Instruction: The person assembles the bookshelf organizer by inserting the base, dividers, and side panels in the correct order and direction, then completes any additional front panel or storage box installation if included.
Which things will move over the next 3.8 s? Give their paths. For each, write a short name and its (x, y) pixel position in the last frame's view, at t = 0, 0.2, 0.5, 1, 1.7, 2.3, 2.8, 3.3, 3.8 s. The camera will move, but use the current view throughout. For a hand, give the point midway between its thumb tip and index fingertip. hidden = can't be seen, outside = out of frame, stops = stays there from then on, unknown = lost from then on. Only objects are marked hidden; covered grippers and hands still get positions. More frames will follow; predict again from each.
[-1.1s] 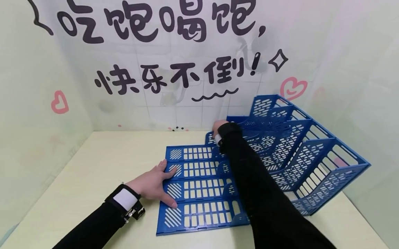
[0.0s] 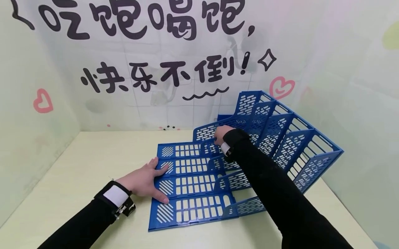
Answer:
blue file rack base with dividers: (271, 151) (270, 152) (264, 150) (263, 149) (263, 149) (263, 150) (258, 150) (256, 152) (254, 154)
right hand: (209, 143) (204, 143) (197, 142) (214, 163) (203, 161) (221, 185) (209, 185) unknown

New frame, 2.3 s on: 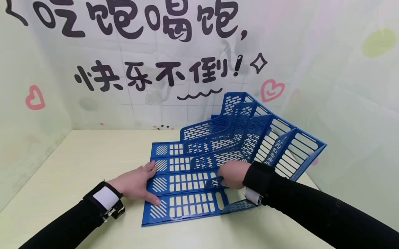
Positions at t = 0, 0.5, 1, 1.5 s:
blue file rack base with dividers: (254, 149) (250, 149) (248, 150) (245, 152)
right hand: (214, 182) (202, 182) unknown

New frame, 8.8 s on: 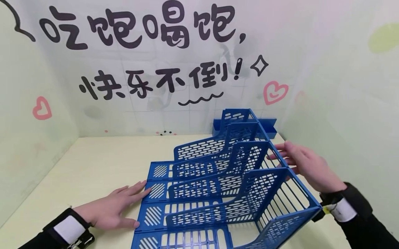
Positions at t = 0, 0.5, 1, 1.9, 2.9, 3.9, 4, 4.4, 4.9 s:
blue slotted back panel: (184, 206) (184, 206) (162, 141) (185, 111) (189, 110) stops
blue file rack base with dividers: (243, 185) (244, 185) (232, 174) (202, 176) (195, 173) stops
left hand: (142, 206) (139, 186) (120, 161) (139, 135) (136, 115) (138, 79) (139, 80) (144, 81) (145, 82)
right hand: (270, 148) (267, 149) (276, 167) unknown

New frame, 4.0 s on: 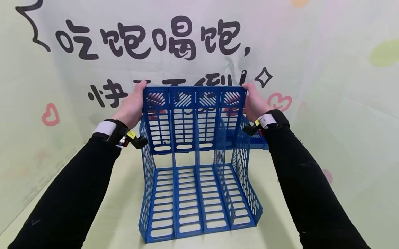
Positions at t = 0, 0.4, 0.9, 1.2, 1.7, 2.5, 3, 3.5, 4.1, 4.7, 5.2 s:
blue slotted back panel: (193, 119) (194, 119) (195, 120) (197, 121) (196, 126) (197, 130) (196, 133) (195, 134) (195, 134) (196, 135) (195, 138)
left hand: (147, 89) (151, 90) (153, 91) (154, 91) (153, 98) (154, 103) (152, 107) (152, 107) (174, 104) (174, 106) (174, 109)
right hand: (229, 92) (230, 92) (231, 92) (233, 93) (230, 102) (230, 107) (229, 108) unknown

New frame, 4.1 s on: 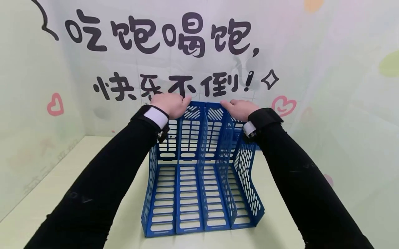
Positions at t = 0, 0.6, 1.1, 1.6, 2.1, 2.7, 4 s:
blue slotted back panel: (200, 132) (201, 133) (200, 136) (199, 138) (200, 137) (200, 137) (163, 161)
blue file rack base with dividers: (201, 182) (201, 182) (201, 182) (201, 182) (201, 185) (201, 184) (195, 188)
right hand: (220, 102) (223, 105) (221, 108) (225, 105) (238, 118) (237, 115) (250, 177)

